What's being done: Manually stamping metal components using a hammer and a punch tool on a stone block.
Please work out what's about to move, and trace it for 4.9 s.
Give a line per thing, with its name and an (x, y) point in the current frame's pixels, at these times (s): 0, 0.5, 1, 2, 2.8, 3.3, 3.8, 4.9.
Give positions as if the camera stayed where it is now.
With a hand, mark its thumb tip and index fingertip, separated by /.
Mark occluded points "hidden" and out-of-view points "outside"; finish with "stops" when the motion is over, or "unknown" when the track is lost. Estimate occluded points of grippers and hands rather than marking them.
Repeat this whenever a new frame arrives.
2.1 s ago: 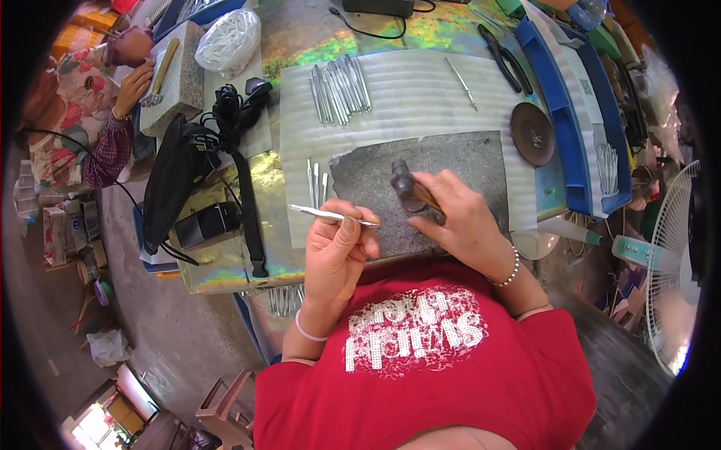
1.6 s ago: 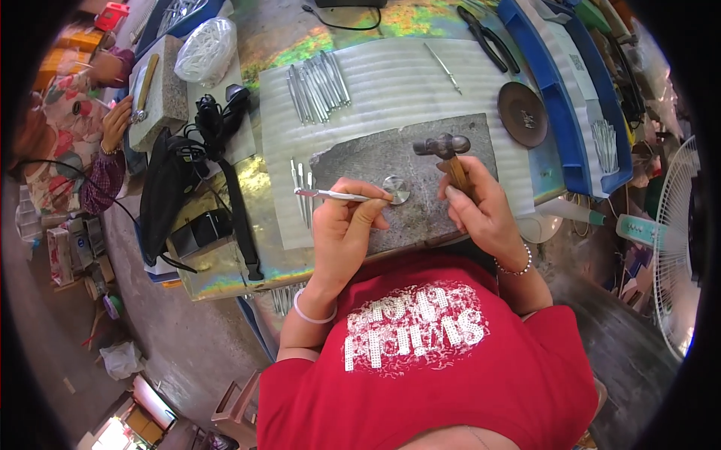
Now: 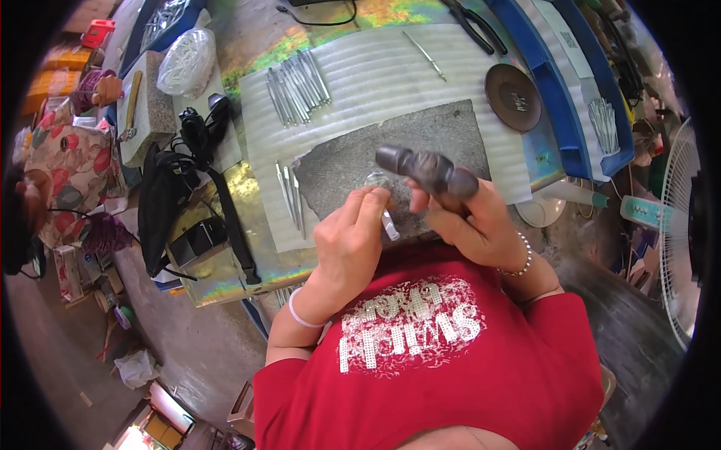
ball-peen hammer with wooden handle: (435, 183) (349, 221) (401, 253) hidden (411, 143) (420, 154) stops
slim silver metal component: (386, 222) (399, 211) (391, 208) (400, 206) (297, 189) (329, 208) (346, 198) (393, 213)
slim silver metal reference piece: (425, 55) (425, 55) (425, 55) (425, 55) (425, 55) (425, 55) (466, 118) (397, 212)
left hand: (372, 213)/(383, 196) (383, 208)/(384, 201) (379, 203)/(386, 200) (381, 205)/(390, 200) (318, 195)/(332, 195) (348, 218)/(360, 210) (354, 216)/(366, 196) (387, 232)/(382, 223)
right hand: (424, 218)/(419, 186) (414, 236)/(407, 191) (471, 264)/(451, 218) (565, 375)/(557, 337) (454, 167)/(443, 130) (431, 49)/(431, 34) (453, 95)/(452, 100) (387, 225)/(388, 213)

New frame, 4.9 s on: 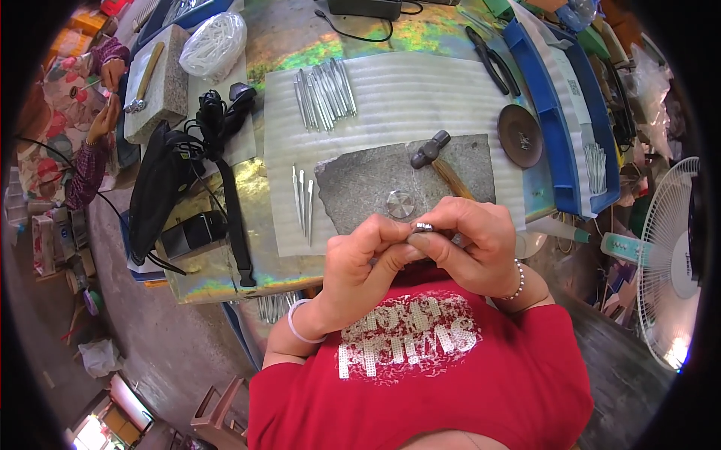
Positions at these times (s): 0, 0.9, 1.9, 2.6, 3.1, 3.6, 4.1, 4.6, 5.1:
ball-peen hammer with wooden handle: (445, 171) (445, 171) (445, 171) (452, 174) (459, 182) (459, 182) (460, 182) (480, 209) (465, 217)
slim silver metal component: (418, 228) (403, 252) (356, 227) (362, 188) (361, 189) (359, 194) (360, 199) (402, 229) (412, 224)
slim silver metal reference piece: (427, 227) (405, 243) (462, 89) stops
left hand: (411, 246)/(407, 236) (411, 231)/(403, 229) (371, 236)/(364, 227) (391, 208)/(386, 195) (387, 204)/(383, 193) (385, 204)/(382, 195) (386, 205)/(383, 199) (387, 224)/(402, 203) (395, 223)/(407, 214)
right hand: (419, 237)/(421, 226) (406, 191)/(413, 201) (452, 60)/(458, 61) (466, 200)/(464, 172) (460, 204)/(459, 175) (459, 204)/(461, 182) (458, 203)/(461, 179) (442, 253)/(442, 216) (472, 260)/(474, 201)

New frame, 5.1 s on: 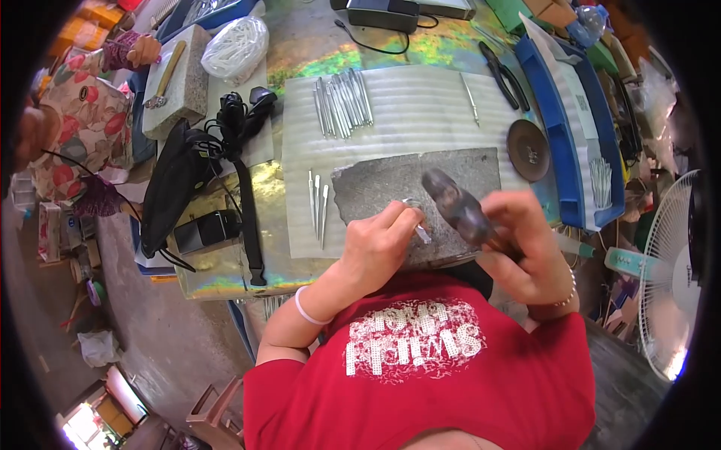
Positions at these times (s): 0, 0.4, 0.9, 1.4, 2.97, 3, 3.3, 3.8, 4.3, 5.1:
ball-peen hammer with wooden handle: (471, 222) (494, 251) (601, 337) (483, 201) (456, 178) stops
slim silver metal component: (420, 231) (419, 232) (420, 231) (352, 196) (429, 225) (428, 223) (424, 230) (433, 231) (432, 232) (412, 249)
slim silver metal reference piece: (470, 99) (470, 99) (470, 99) (470, 99) (452, 213) (450, 216) (435, 225) (441, 228) (440, 231) (419, 239)
left hand: (404, 229)/(416, 220) (409, 225)/(416, 218) (408, 223)/(416, 220) (379, 205)/(390, 207) (419, 234)/(422, 216) (421, 237)/(425, 223) (415, 245)/(418, 234) (419, 251)/(422, 241) (418, 252)/(420, 243) (418, 236)/(415, 231)
right hand: (477, 264)/(480, 208) (500, 283)/(499, 238) (527, 330)/(532, 302) (494, 230)/(494, 190) (448, 226)/(445, 216) (444, 228)/(442, 217) (429, 240)/(433, 225) (429, 242)/(437, 227) (424, 243)/(436, 229) (420, 197)/(429, 208)

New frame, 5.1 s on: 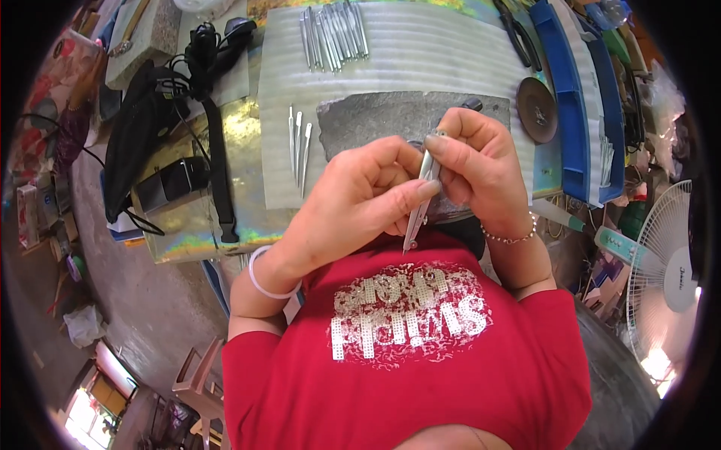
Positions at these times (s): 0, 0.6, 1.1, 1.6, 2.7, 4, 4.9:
ball-peen hammer with wooden handle: (471, 107) (471, 107) (471, 107) (471, 107) (471, 107) (482, 168) (507, 210)
slim silver metal component: (418, 202) (415, 194) (461, 217) (469, 225) (360, 180) (411, 192) (423, 181)
slim silver metal reference piece: (427, 191) (423, 185) (466, 209) (471, 218) (477, 47) stops
left hand: (428, 187)/(423, 181) (440, 169)/(415, 175) (490, 190)/(465, 197) (486, 194)/(465, 198) (376, 186)/(371, 179) (397, 174)/(417, 162) (404, 176)/(421, 166)
right hand: (434, 140)/(442, 155) (437, 127)/(440, 141) (490, 149)/(489, 166) (486, 159)/(486, 175) (479, 25)/(485, 20) (468, 204)/(473, 170) (514, 242)/(521, 185)

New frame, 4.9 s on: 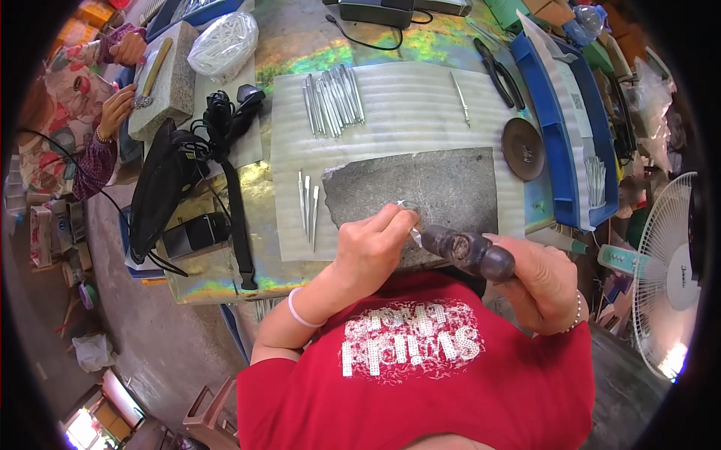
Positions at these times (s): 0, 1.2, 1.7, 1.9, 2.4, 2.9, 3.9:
ball-peen hammer with wooden handle: (478, 258) (469, 192) stops
slim silver metal component: (415, 234) (353, 213) (390, 222) (408, 238) (415, 273) (411, 275) (406, 274)
left hand: (399, 231)/(412, 222) (380, 224)/(390, 221) (399, 221)/(405, 220) (398, 238)/(408, 234) (413, 282)/(409, 272) (409, 285)/(414, 271) (405, 274)/(410, 262)
right hand: (492, 282)/(487, 236) (480, 219)/(477, 186) (425, 248)/(428, 225) (428, 248)/(435, 236) (421, 253)/(417, 245) (408, 250)/(410, 249) (399, 245)/(398, 240)

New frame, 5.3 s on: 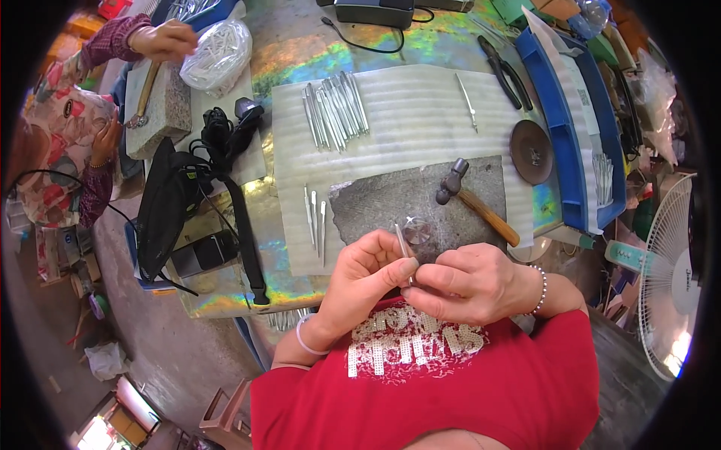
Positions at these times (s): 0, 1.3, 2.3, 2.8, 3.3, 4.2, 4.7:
ball-peen hammer with wooden handle: (475, 204) (475, 204) (534, 166) (533, 127) (527, 127) (452, 228) (450, 237)
slim silver metal component: (404, 252) (368, 100) hidden hidden hidden hidden hidden
slim silver metal component: (309, 215) (310, 207) (320, 246) (349, 241) (353, 243) (374, 239) (378, 246)
left hand: (409, 261)/(406, 256) (309, 229)/(301, 204) (326, 281)/(325, 221) (367, 248)/(365, 234) (367, 245)/(368, 236) (382, 249)/(398, 245) (385, 258)/(396, 251)
right hand: (434, 296)/(419, 291) (369, 79)/(371, 72) (532, 181)/(537, 171) (536, 144)/(538, 143) (535, 144)/(535, 141) (438, 268)/(431, 259) (435, 275)/(430, 263)

